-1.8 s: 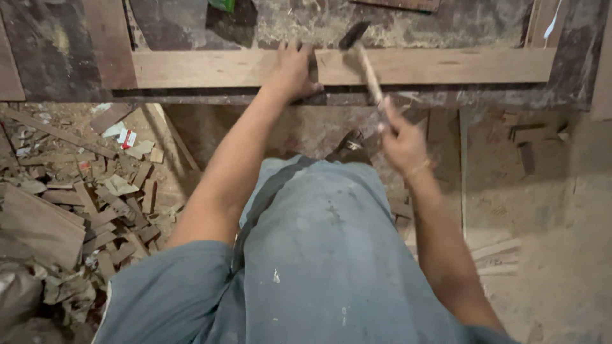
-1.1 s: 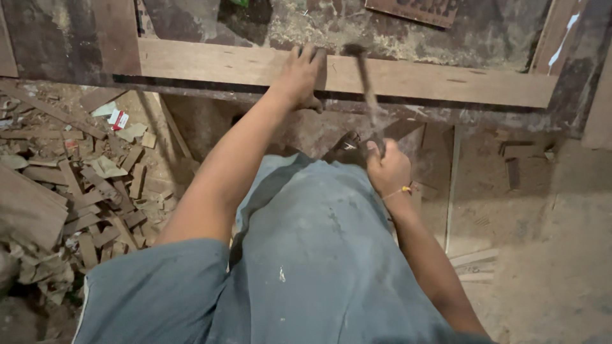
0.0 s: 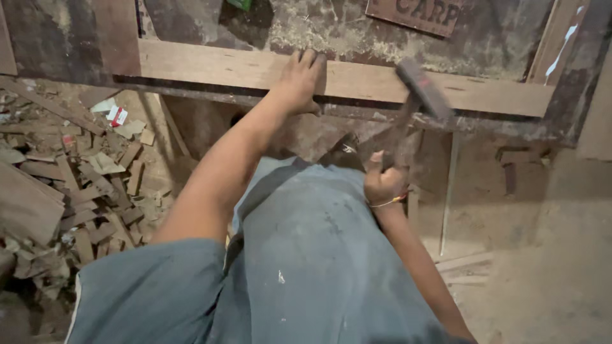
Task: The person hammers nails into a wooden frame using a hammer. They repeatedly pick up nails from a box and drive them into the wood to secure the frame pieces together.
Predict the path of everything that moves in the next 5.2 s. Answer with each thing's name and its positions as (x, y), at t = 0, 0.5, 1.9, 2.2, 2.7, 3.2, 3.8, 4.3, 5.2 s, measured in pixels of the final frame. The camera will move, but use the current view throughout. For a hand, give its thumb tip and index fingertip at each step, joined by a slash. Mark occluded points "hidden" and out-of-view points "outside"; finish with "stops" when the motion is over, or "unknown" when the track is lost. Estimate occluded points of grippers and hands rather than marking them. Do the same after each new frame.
hammer with wooden handle: (409, 110) (359, 106) (356, 127) (345, 116) (303, 79) (307, 81) (324, 77) (392, 114) (340, 100)
left hand: (317, 114)/(323, 56) (318, 106)/(323, 58) (237, 86)/(235, 72) (254, 68)/(255, 65) (267, 64)/(264, 59) (250, 54)/(251, 37) (227, 34)/(236, 38) (228, 33)/(234, 37) (203, 86)/(200, 69)
right hand: (368, 153)/(372, 163) (363, 152)/(373, 155) (355, 174)/(367, 175) (347, 170)/(352, 167) (325, 131)/(344, 136) (320, 133)/(337, 136) (329, 131)/(338, 129) (346, 132)/(349, 140) (350, 145)/(366, 150)

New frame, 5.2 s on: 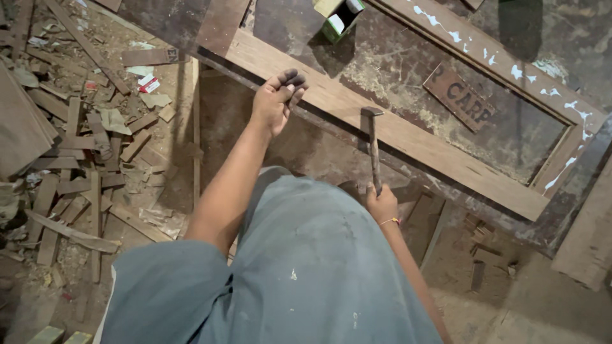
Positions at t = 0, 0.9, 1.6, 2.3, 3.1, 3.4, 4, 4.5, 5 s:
hammer with wooden handle: (374, 146) (379, 148) (336, 85) (338, 82) (351, 101) (364, 86) (336, 94) (370, 92) (351, 93)
left hand: (292, 86)/(295, 72) (298, 88)/(303, 91) (306, 68)/(308, 64) (310, 71)/(311, 64) (289, 51)/(295, 41) (283, 40)/(286, 33) (280, 39)/(283, 37) (283, 131)/(287, 127) (273, 86)/(272, 78)
right hand: (369, 185)/(377, 193) (372, 187)/(380, 188) (357, 144)/(353, 112) (360, 140)/(356, 107) (355, 143)/(354, 112) (355, 146)/(364, 122) (350, 150)/(349, 121) (369, 144)/(377, 138) (351, 144)/(359, 142)

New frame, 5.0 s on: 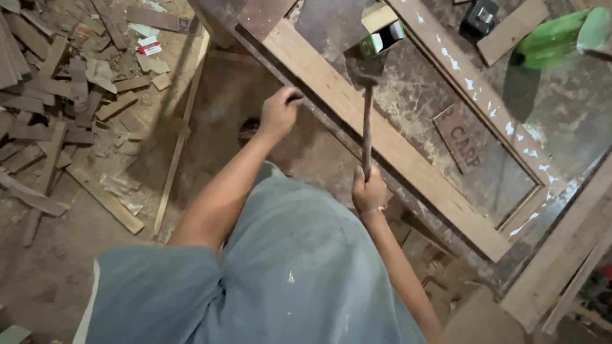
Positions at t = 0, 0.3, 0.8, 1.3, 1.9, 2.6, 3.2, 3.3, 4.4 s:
hammer with wooden handle: (367, 124) (349, 124) (344, 120) (347, 113) (419, 191) (399, 245) (404, 261) (402, 259) (405, 241)
small green cardboard nail box: (382, 38) (382, 38) (382, 38) (382, 38) (382, 38) (373, 64) (361, 98) (381, 107) (402, 99)
left hand: (298, 98)/(299, 91) (321, 89)/(322, 84) (318, 89)/(319, 80) (296, 67)/(278, 65) (289, 64)/(269, 63) (367, 55)/(370, 50) (361, 90)/(363, 85) (381, 103)/(384, 97) (388, 170)/(391, 165)
right hand: (356, 171)/(363, 171) (352, 168)/(358, 176) (349, 161)/(357, 166) (350, 160)/(353, 162) (360, 163)/(362, 162) (369, 268)/(362, 276) (375, 279)/(366, 287) (374, 276)/(366, 284) (391, 266)/(385, 266)

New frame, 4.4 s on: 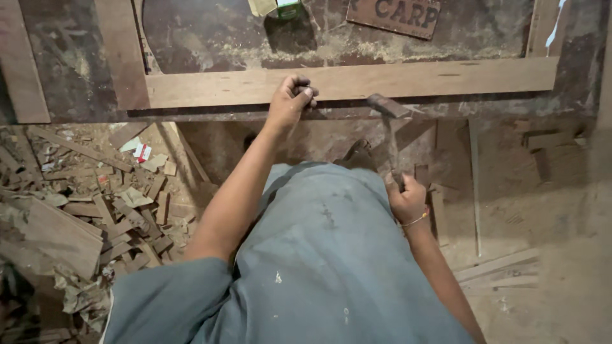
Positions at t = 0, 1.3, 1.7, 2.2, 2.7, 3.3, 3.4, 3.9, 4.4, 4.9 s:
hammer with wooden handle: (392, 139) (346, 118) (347, 122) (341, 115) (426, 159) (353, 132) (334, 125) (296, 112) (292, 109) (363, 130)
left hand: (308, 92)/(307, 85) (314, 96)/(317, 71) (296, 82)/(296, 55) (292, 71)/(291, 61) (281, 63)/(284, 68) (243, 89)/(244, 83) (250, 90)/(248, 86) (261, 91)/(260, 87) (233, 71)/(233, 59) (219, 64)/(226, 60)
right hand: (388, 176)/(391, 177) (355, 156)/(370, 162) (357, 160)/(371, 164) (357, 159)/(363, 156) (354, 172)/(364, 168) (357, 174)/(367, 170) (346, 168)/(356, 163) (318, 151)/(332, 152) (310, 150)/(322, 148) (314, 153)/(321, 146)

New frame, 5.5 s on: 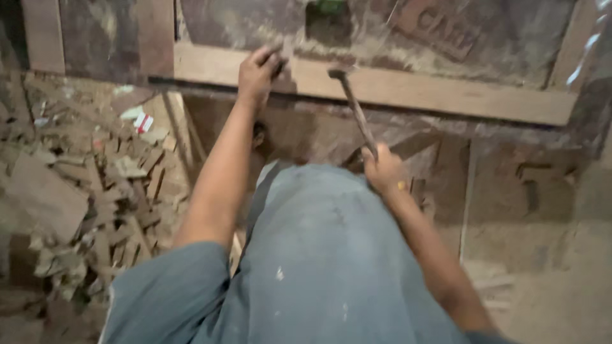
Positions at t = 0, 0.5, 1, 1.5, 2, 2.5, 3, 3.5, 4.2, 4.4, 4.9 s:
hammer with wooden handle: (355, 108) (455, 126) (440, 106) (458, 104) (462, 113) (439, 113) (435, 130) (423, 127) (429, 126) (435, 125) (434, 129)
small green cardboard nail box: (327, 8) (327, 8) (327, 8) (327, 8) (327, 8) (327, 8) (327, 8) outside (378, 21) (402, 19) (402, 19)
left hand: (276, 52)/(278, 46) (403, 68)/(405, 62) (412, 77)/(415, 71) (409, 73)/(410, 68) (405, 72)/(397, 65) (403, 74)/(396, 66) (392, 75)/(387, 68) outside outside (398, 17)/(399, 13) (402, 46)/(407, 40)
right hand: (366, 151)/(375, 151) (430, 172)/(443, 163) (431, 157)/(445, 131) (444, 162)/(463, 137) (442, 168)/(464, 146) (431, 162)/(445, 140) (424, 171)/(440, 151) (412, 171)/(425, 151) (414, 169)/(430, 151) (417, 168)/(436, 151) (416, 170)/(434, 152)

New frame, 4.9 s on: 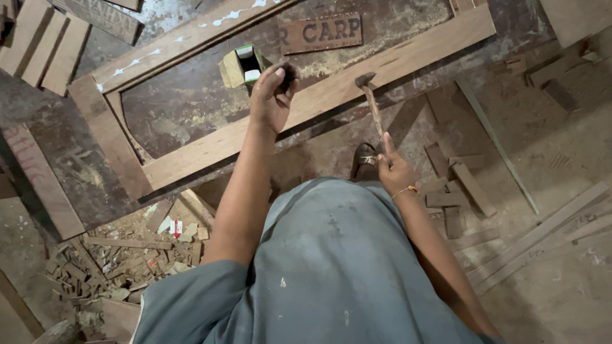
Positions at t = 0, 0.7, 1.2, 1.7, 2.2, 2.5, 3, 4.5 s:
hammer with wooden handle: (375, 113) (365, 126) (354, 108) (349, 110) (364, 124) (355, 120) (374, 119) (385, 111)
left hand: (279, 74)/(284, 66) (304, 90)/(307, 88) (299, 85)/(301, 84) (307, 90)/(306, 90) (331, 96)/(330, 90) (326, 96)/(329, 90) (303, 80)/(306, 71) (343, 91)/(345, 87)
right hand: (379, 157)/(387, 133) (377, 172)/(383, 148) (371, 151)/(369, 126) (367, 154)/(365, 127) (375, 163)/(384, 166) (368, 157)/(380, 162) (375, 161)/(383, 161) (401, 144)/(417, 148)

